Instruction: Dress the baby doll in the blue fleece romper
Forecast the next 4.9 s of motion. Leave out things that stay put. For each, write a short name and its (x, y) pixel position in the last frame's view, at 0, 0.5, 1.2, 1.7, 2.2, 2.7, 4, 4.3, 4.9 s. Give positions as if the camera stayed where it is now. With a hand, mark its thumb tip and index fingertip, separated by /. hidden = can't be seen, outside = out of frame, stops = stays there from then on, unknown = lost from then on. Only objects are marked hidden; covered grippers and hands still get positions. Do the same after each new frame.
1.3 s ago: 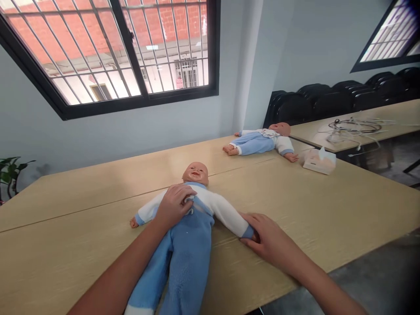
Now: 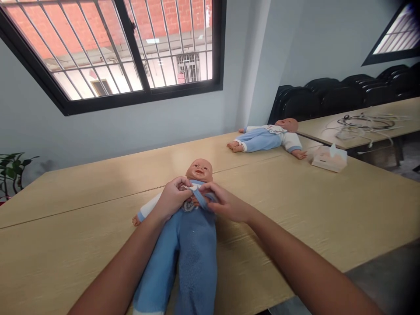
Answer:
baby doll in blue and white romper: (192, 220) (188, 222) (189, 228) (191, 231) (192, 234) (185, 238) (190, 227) (195, 223) (195, 231)
left hand: (193, 192)/(190, 187) (194, 192)/(190, 188) (195, 198)/(195, 193) (210, 220)/(209, 205) (205, 228)/(215, 215) (194, 227)/(202, 213) (206, 221)/(206, 205) (237, 247)/(239, 243) outside/(143, 311)
right hand: (206, 206)/(200, 194) (193, 209)/(188, 201) (212, 211)/(207, 203) (215, 203)/(215, 210) (226, 201)/(229, 211) unknown

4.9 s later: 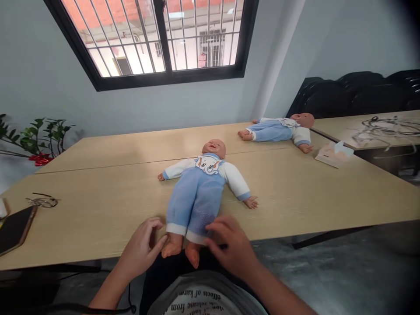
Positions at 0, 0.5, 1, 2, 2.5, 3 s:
baby doll in blue and white romper: (202, 184) (202, 186) (206, 183) (207, 176) stops
left hand: (163, 234)/(163, 226) (166, 235)/(169, 232) (179, 239)/(182, 233) unknown
right hand: (210, 233)/(209, 225) (197, 277)/(195, 256) (230, 248)/(220, 238) unknown

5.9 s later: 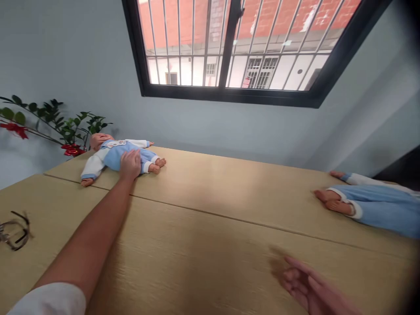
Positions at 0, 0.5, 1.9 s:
baby doll in blue and white romper: (394, 208) (394, 208) (363, 215)
left hand: (140, 155)/(142, 151) (232, 224)/(230, 225) (244, 233)/(241, 236)

